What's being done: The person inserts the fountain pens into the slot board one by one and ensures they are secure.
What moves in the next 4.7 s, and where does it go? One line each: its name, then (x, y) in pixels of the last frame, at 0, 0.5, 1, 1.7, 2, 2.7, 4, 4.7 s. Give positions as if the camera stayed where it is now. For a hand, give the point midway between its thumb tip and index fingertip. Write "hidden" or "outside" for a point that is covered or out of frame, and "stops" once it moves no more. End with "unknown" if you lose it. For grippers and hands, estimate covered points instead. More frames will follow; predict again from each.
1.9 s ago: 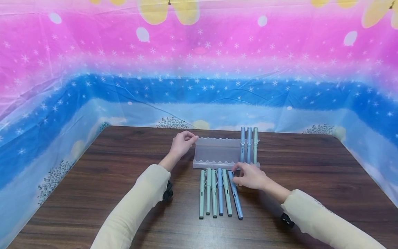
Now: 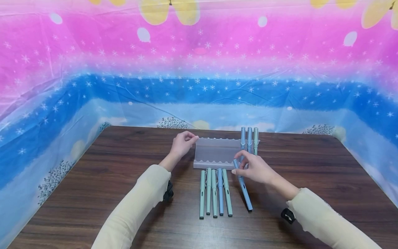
blue fountain pen: (243, 185) (242, 172) (243, 159) (242, 145) (240, 141) (238, 146) stops
right hand: (228, 162) (231, 151) (234, 140) (234, 126) (234, 124) (231, 130) stops

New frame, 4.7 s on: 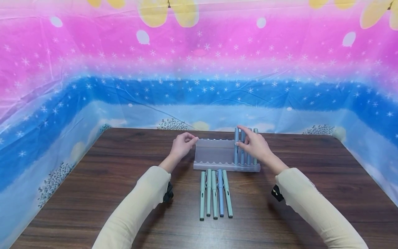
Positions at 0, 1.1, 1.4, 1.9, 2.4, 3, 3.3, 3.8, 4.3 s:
green fountain pen: (228, 194) (228, 194) (228, 194) (228, 194) (228, 194) (229, 195) (239, 194) (241, 194) (239, 191)
right hand: (232, 133) (231, 155) (228, 164) (226, 170) (222, 172) (218, 174) (222, 175) (223, 175) (224, 170)

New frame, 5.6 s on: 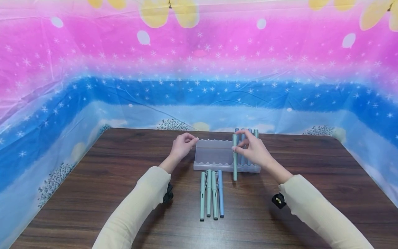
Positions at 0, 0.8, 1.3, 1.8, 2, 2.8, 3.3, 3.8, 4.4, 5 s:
green fountain pen: (235, 158) (234, 144) (233, 146) stops
right hand: (228, 140) (230, 129) (228, 132) (227, 135) (226, 135) (226, 135) (226, 134) (225, 134) (225, 133) (226, 145)

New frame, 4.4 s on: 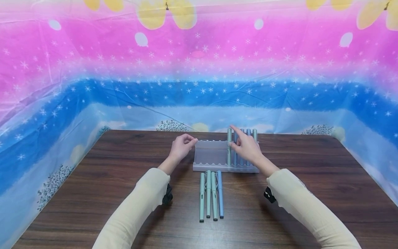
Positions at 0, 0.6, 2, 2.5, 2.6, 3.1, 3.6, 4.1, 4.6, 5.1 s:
blue fountain pen: (220, 195) (220, 195) (221, 195) (223, 196) (226, 197) (237, 192) (236, 193) (232, 181) (229, 166) (229, 153)
right hand: (224, 133) (225, 145) (214, 173) (213, 176) (214, 177) (217, 178) (216, 174) (217, 162) (221, 148) (223, 137)

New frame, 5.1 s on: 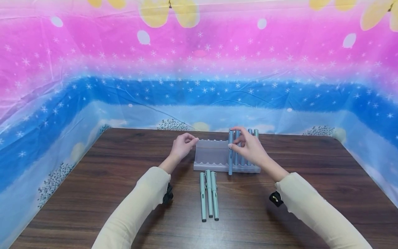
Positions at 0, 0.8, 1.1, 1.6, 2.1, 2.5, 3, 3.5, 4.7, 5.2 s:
blue fountain pen: (231, 153) (227, 145) (226, 148) stops
right hand: (224, 137) (223, 131) (221, 134) (220, 135) (220, 135) (220, 134) (220, 134) (220, 134) (222, 152) (221, 167)

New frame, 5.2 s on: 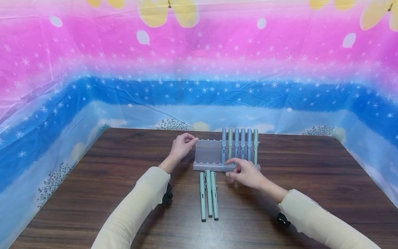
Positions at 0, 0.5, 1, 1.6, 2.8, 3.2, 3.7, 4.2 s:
green fountain pen: (215, 196) (215, 196) (215, 195) (228, 200) (228, 200) (229, 194) (226, 183) (225, 165)
right hand: (220, 167) (212, 172) (208, 175) (214, 176) (214, 178) (214, 171) (214, 159) (217, 144)

